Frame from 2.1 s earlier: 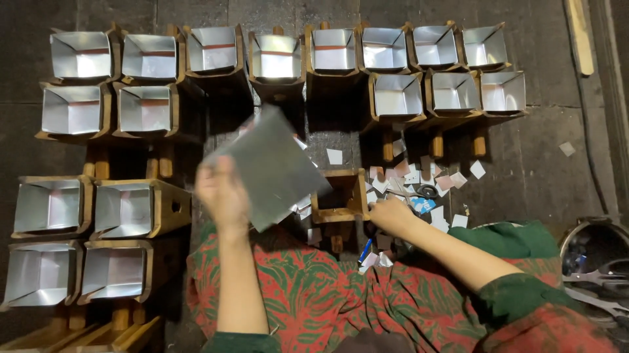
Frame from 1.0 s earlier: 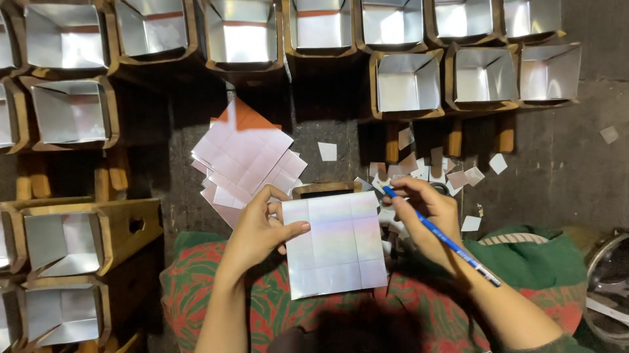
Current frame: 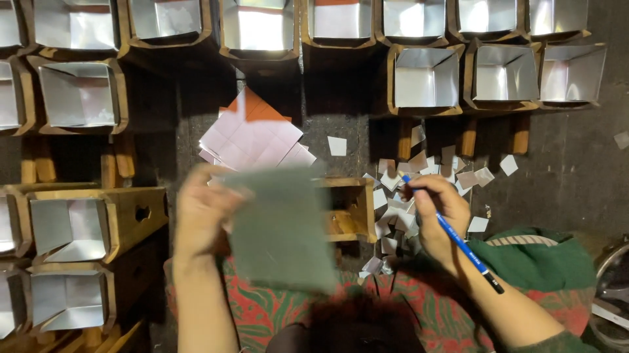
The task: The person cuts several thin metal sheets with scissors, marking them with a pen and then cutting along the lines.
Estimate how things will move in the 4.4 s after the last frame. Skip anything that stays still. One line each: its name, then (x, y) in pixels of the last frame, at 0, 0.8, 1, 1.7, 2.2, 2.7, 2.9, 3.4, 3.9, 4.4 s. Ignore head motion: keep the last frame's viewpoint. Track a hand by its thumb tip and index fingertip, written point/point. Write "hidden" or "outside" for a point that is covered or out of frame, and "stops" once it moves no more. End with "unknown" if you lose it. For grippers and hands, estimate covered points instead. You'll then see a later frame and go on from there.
square scored metal sheet: (278, 228) (180, 136) (192, 131) (198, 125) (224, 132) (275, 151) (263, 147) stops
pinkish square metal sheet: (251, 135) (251, 135) (251, 135) (254, 128) (291, 105) (366, 159) (352, 189) (361, 226) stops
blue pen: (453, 234) (270, 162) (270, 160) (287, 145) (371, 174) (482, 238) (474, 237) (456, 224) (453, 225) (453, 217)
left hand: (245, 193)/(230, 170) (139, 169)/(122, 175) (141, 166)/(128, 171) (142, 171)/(131, 172) (144, 180)/(136, 178) (223, 153)/(207, 135) (310, 166)/(287, 138) (333, 195)/(318, 174) (327, 189)/(317, 167) (329, 190)/(320, 178)
right hand: (421, 189)/(410, 185) (270, 149)/(272, 115) (271, 151)/(279, 114) (287, 135)/(286, 117) (365, 130)/(359, 133) (423, 195)/(451, 197) (406, 212)/(436, 214) (406, 200)/(426, 195) (411, 196)/(428, 194) (410, 195)/(421, 188)

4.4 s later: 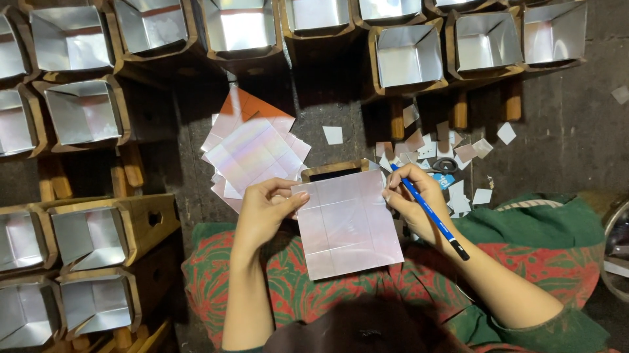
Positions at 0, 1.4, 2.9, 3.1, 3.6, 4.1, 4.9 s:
pinkish square metal sheet: (348, 225) (345, 227) (336, 234) (335, 233) (327, 225) (317, 205) (310, 206)
blue pen: (429, 211) (417, 217) (359, 215) (358, 211) (368, 223) (391, 185) (394, 220)
left hand: (306, 198)/(298, 186) (303, 199)/(296, 187) (300, 203)/(290, 191) (299, 202)/(290, 190) (292, 197)/(282, 188) (276, 189)/(265, 182) (270, 199)/(254, 201)
right hand: (386, 194)/(394, 186) (367, 184)/(369, 184) (318, 200)/(317, 205) (320, 196)/(318, 202) (331, 209)/(334, 227) (345, 186)/(342, 196) (357, 211)/(359, 223)

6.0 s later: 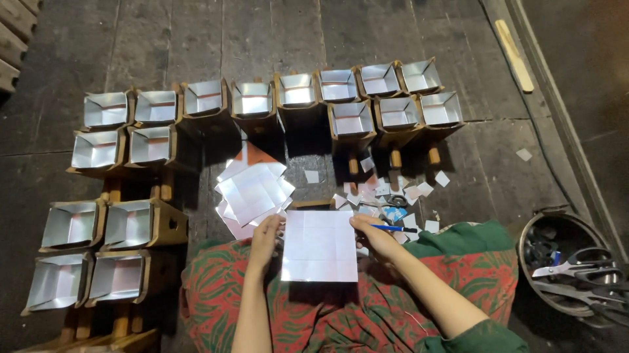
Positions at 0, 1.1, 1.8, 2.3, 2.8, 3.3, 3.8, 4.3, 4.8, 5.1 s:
pinkish square metal sheet: (319, 246) (338, 261) (339, 263) (338, 262) (336, 259) (330, 258) (330, 258) (332, 258) (326, 259) (304, 252)
blue pen: (389, 227) (408, 249) (390, 247) (390, 244) (401, 235) (350, 234) (350, 236) (346, 232) (355, 227) (370, 249)
left hand: (277, 216)/(286, 221) (316, 245)/(308, 228) (316, 244)/(308, 233) (315, 243)/(307, 232) (315, 240)/(307, 228) (312, 240)/(303, 228) (311, 241)/(303, 228) (312, 242)/(304, 228) (308, 241)/(298, 223) (276, 229)/(270, 215)
right hand: (348, 220)/(346, 226) (370, 219)/(365, 225) (356, 225)/(356, 222) (355, 222)/(357, 222) (364, 217)/(367, 217) (322, 224)/(320, 225) (322, 226)/(320, 229) (324, 223)/(323, 223) (329, 213)/(324, 214) (345, 258)/(340, 247)

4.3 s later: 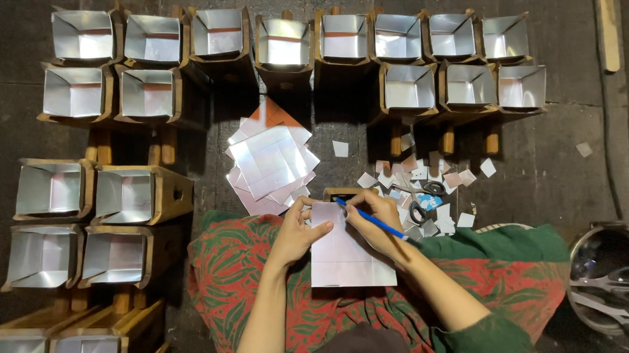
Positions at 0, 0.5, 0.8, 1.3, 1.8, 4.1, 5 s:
pinkish square metal sheet: (352, 244) (343, 242) (317, 229) (385, 166) (432, 146) (382, 175) (348, 235)
blue pen: (374, 221) (387, 218) (404, 247) (489, 206) (514, 201) (469, 190) (415, 212)
unlined wooden holder with handle: (349, 193) (349, 193) (349, 193) (325, 212) (331, 197) (370, 208) (370, 208)
left hand: (331, 225)/(321, 206) (325, 222)/(314, 198) (288, 202)/(282, 186) (325, 223)/(294, 174) (346, 224)/(293, 176) outside (329, 219)/(311, 202)
right hand: (349, 207)/(347, 207) (358, 198)/(351, 198) (373, 255)/(367, 240) (444, 173)/(436, 177) (493, 160)/(487, 168) (436, 163)/(431, 166) (384, 199)/(381, 209)

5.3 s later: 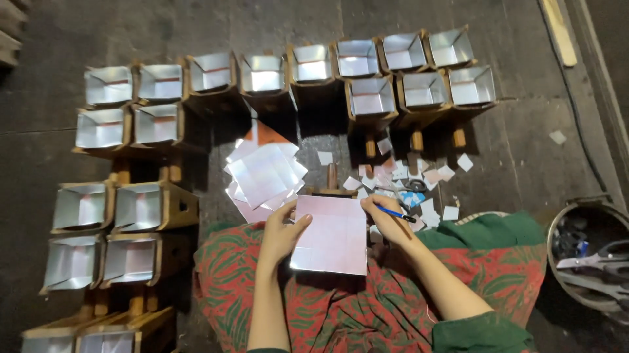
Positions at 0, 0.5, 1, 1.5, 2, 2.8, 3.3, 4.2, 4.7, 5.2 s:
pinkish square metal sheet: (329, 234) (342, 240) (344, 247) (344, 244) (345, 242) (336, 236) (331, 235) (333, 238) (333, 240) (329, 233)
blue pen: (391, 213) (421, 206) (411, 230) (411, 227) (412, 223) (350, 219) (355, 219) (356, 218) (356, 221) (404, 207)
left hand: (309, 216)/(301, 203) (319, 224)/(310, 208) (320, 229)/(312, 213) (322, 224)/(315, 210) (322, 223)/(315, 207) (318, 219)/(309, 199) (315, 217)/(311, 189) (314, 222)/(311, 194) (314, 223)/(311, 194) (302, 217)/(296, 198)
right hand: (361, 201)/(360, 212) (404, 185)/(388, 190) (379, 212)/(376, 209) (380, 206)/(378, 209) (377, 209)/(376, 213) (325, 208)/(320, 201) (333, 202)/(332, 207) (333, 203)/(331, 208) (334, 205)/(331, 211) (394, 185)/(380, 195)

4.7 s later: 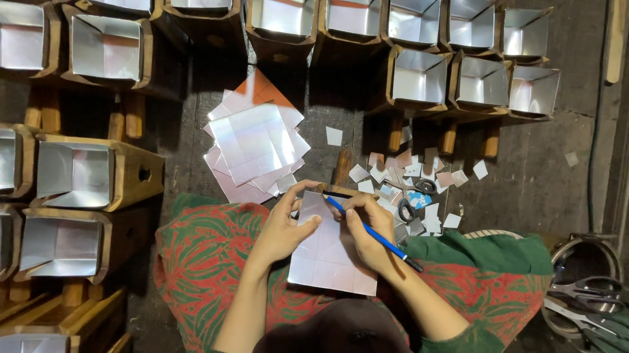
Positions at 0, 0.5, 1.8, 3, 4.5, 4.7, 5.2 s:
pinkish square metal sheet: (335, 243) (331, 232) (389, 189) (340, 236) (338, 252) (338, 254) (340, 257)
blue pen: (371, 231) (424, 222) (487, 240) (405, 213) (401, 227) (404, 228) (447, 261)
unlined wooden holder with handle: (344, 192) (344, 192) (328, 204) (349, 201) stops
left hand: (316, 220)/(317, 184) (303, 210)/(297, 184) (306, 201)/(294, 202) (301, 207)/(295, 193) (313, 221)/(307, 211) (314, 223)/(309, 213) (312, 227)/(308, 217)
right hand: (348, 207)/(343, 213) (419, 194)/(398, 201) (459, 191)/(447, 189) (380, 189)/(373, 195) (381, 208)/(371, 220) (380, 209)/(370, 215) (407, 218)/(393, 219)

